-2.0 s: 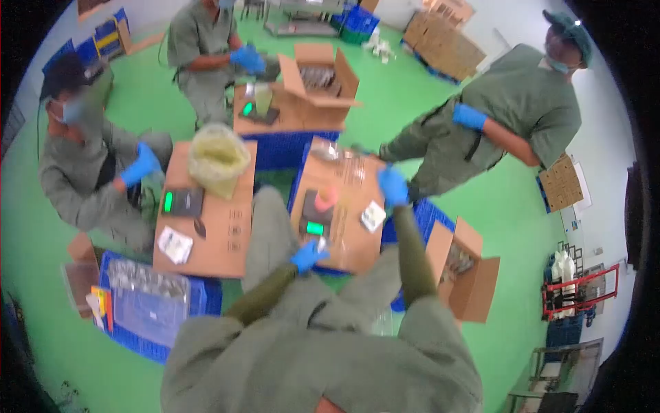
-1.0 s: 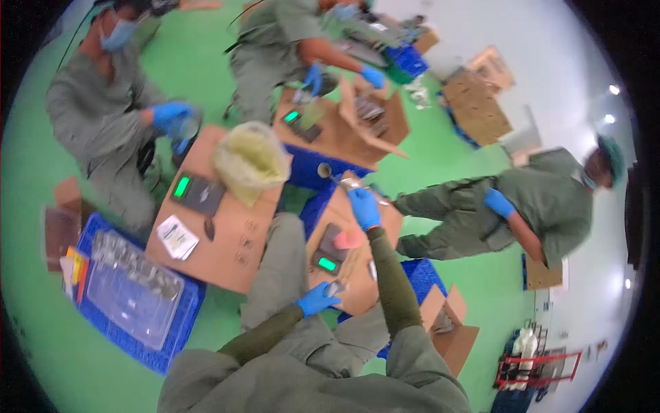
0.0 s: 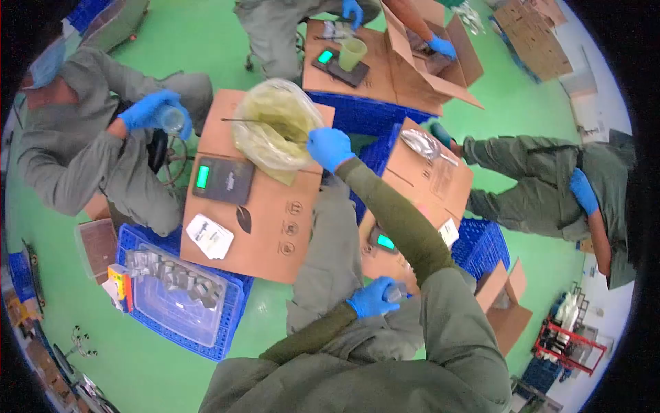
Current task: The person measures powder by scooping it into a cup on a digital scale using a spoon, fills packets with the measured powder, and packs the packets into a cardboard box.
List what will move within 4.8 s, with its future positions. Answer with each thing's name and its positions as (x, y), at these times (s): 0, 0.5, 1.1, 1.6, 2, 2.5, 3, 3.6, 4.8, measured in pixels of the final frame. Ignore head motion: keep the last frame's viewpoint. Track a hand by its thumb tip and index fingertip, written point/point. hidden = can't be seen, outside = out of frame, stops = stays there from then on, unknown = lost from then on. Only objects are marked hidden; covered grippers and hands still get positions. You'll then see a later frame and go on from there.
long-handled metal spoon: (300, 141) (315, 133) (318, 138) (401, 164) (433, 239) (441, 239) (447, 241) (434, 237) (430, 245)
right hand: (310, 141)/(315, 143) (331, 138)/(334, 141) (335, 142)/(338, 146) (422, 190)/(417, 189) (440, 258)/(443, 254) (443, 258)/(445, 257) (454, 260)/(450, 260) (436, 255)/(433, 254) (400, 311)/(402, 296)

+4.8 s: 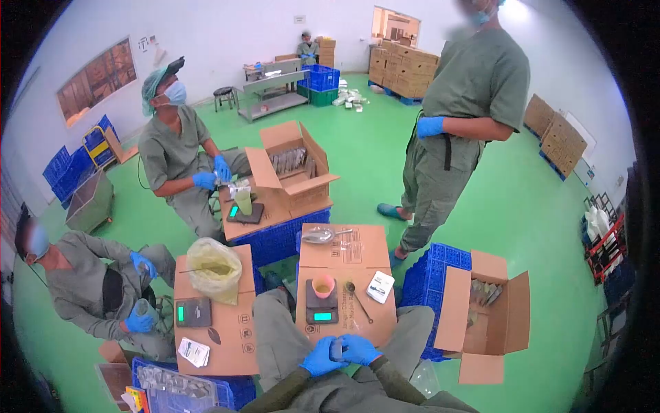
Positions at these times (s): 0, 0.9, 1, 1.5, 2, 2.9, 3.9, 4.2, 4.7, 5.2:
pink plastic cup: (323, 285) (323, 285) (323, 285) (323, 285) (323, 285) (323, 285) (323, 285) (327, 278) (326, 272) (319, 272)
small foil packet: (338, 350) (336, 338) (335, 338) (336, 330) (345, 343) (339, 367) (295, 302) (298, 287) (315, 285) (314, 283)
left hand: (347, 363)/(337, 341) (344, 345)/(340, 335) (348, 340)/(346, 337) (345, 333)/(342, 322) (350, 359)/(346, 335) (351, 375)/(340, 352) (307, 308)/(289, 287) (309, 295)/(294, 277) (323, 294)/(311, 275) (322, 292)/(307, 273)
right hand: (335, 356)/(336, 346) (335, 341)/(334, 333) (335, 338)/(334, 336) (335, 337)/(333, 332) (346, 351)/(346, 338) (339, 379)/(340, 370) (324, 298)/(340, 276) (318, 285)/(327, 267) (329, 275)/(322, 258) (322, 269)/(312, 257)

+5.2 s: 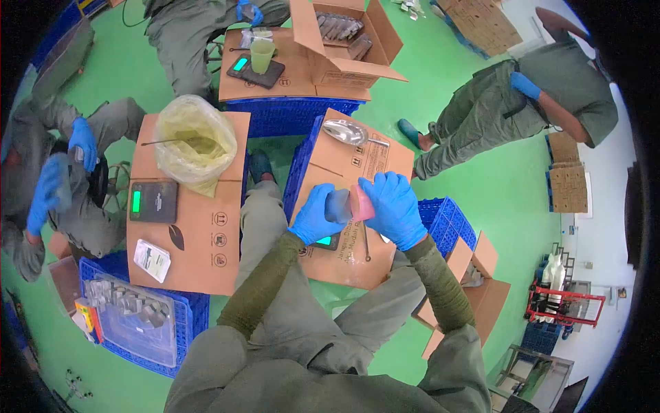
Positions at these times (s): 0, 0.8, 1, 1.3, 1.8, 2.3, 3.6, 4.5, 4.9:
pink plastic cup: (361, 203) (357, 204) (356, 204) (354, 203) (352, 199) (350, 201) (344, 204) (337, 206) (337, 206)
small foil packet: (338, 205) (338, 207) (338, 207) (338, 206) (338, 205) (338, 204) (319, 194) (341, 262) (363, 274)
left hand: (345, 222)/(332, 189) (343, 224)/(329, 189) (343, 224)/(330, 193) (343, 223)/(329, 190) (343, 222)/(329, 191) (343, 222)/(329, 190) (330, 209)/(312, 178) (345, 270)/(329, 237) (349, 282)/(348, 259)
right hand: (370, 204)/(365, 184) (366, 206)/(356, 185) (366, 207)/(354, 185) (365, 208)/(349, 184) (363, 206)/(347, 179) (362, 205)/(343, 179) (326, 209)/(348, 195) (347, 285)/(358, 271) (374, 289)/(376, 287)

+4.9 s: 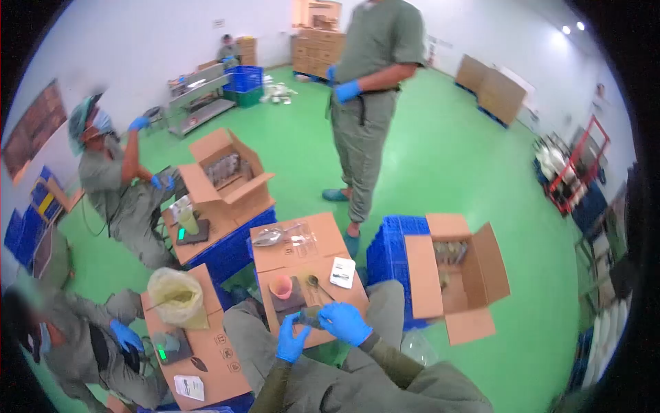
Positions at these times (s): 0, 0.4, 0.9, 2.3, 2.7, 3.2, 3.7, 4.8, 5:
small foil packet: (310, 317) (380, 315) (460, 274) hidden hidden hidden hidden hidden hidden
left hand: (310, 329)/(298, 314) (341, 331)/(341, 330) (336, 345)/(335, 342) (414, 319)/(403, 332) outside (398, 376)/(395, 375) (329, 346)/(320, 355) (330, 348)/(325, 354) (330, 315)/(324, 321)
right hand: (320, 322)/(323, 319) (392, 318)/(395, 317) (461, 278)/(461, 281) (382, 287)/(386, 274) (349, 307)/(352, 294) (342, 310)/(344, 304) (352, 284)/(357, 276) (332, 282)/(340, 280) (331, 282)/(341, 280)

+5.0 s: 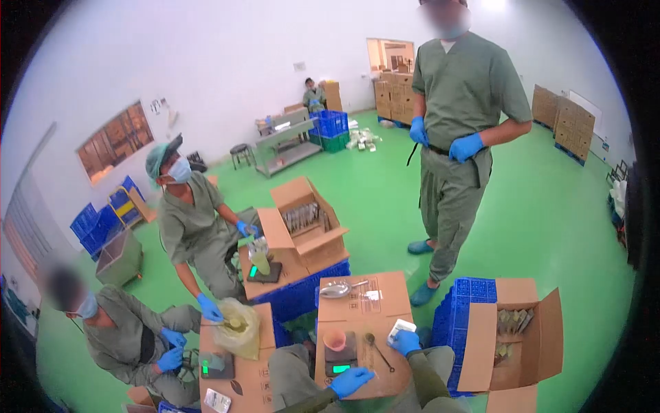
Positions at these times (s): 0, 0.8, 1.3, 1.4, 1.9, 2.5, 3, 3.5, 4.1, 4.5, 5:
small foil packet: (401, 331) (401, 331) (401, 331) (401, 331) (402, 337) (372, 383) (351, 382) (348, 392) (366, 388) (362, 394) (364, 397)
left hand: (371, 375)/(365, 380) (377, 273)/(379, 259) (380, 365)/(383, 357) (379, 374)/(382, 367) (377, 378)/(373, 365) (365, 380)/(364, 381) (331, 389)/(330, 387) (333, 400)/(336, 393) (360, 395)/(355, 390) (356, 402)/(370, 394) (359, 403)/(372, 395)
right hand: (387, 342)/(397, 340) (386, 343)/(396, 342) (392, 343)/(394, 342) (392, 343)/(394, 342) (412, 347)/(416, 347) (374, 383)/(378, 374) (342, 396)/(338, 388) (344, 401)/(345, 395) (363, 395)/(366, 389) (373, 398)/(372, 391) (367, 398)/(360, 392)

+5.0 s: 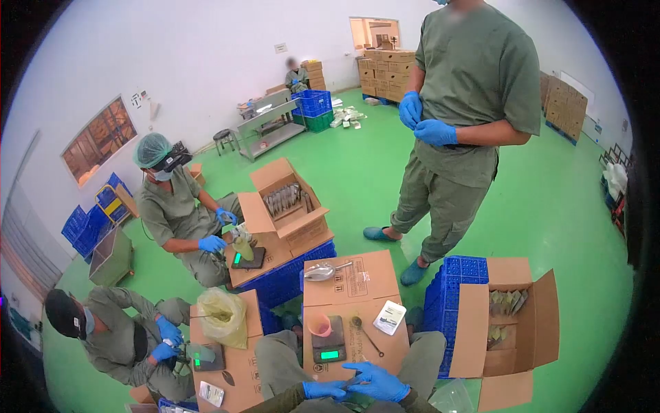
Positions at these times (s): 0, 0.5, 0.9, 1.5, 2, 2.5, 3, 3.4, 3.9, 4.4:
small foil packet: (352, 385) (346, 387) (342, 390) (350, 387) (346, 385) (345, 388) (340, 400) (333, 400) (323, 383) (329, 379)
left hand: (345, 393)/(360, 383) (341, 396)/(354, 392) (342, 402)/(351, 390) (351, 406)/(353, 386) (342, 401)/(340, 378) (344, 402)/(337, 383) outside/(330, 401) (339, 411)/(328, 396) (332, 390)/(322, 374) (342, 388)/(330, 371)
right hand: (351, 389)/(344, 382) (342, 397)/(335, 384) (345, 396)/(340, 381) (354, 392)/(351, 392) (353, 390)/(346, 388) (345, 393)/(343, 387) (341, 412)/(338, 400) (329, 410)/(332, 402) (358, 371)/(358, 369) (371, 334)/(375, 335)

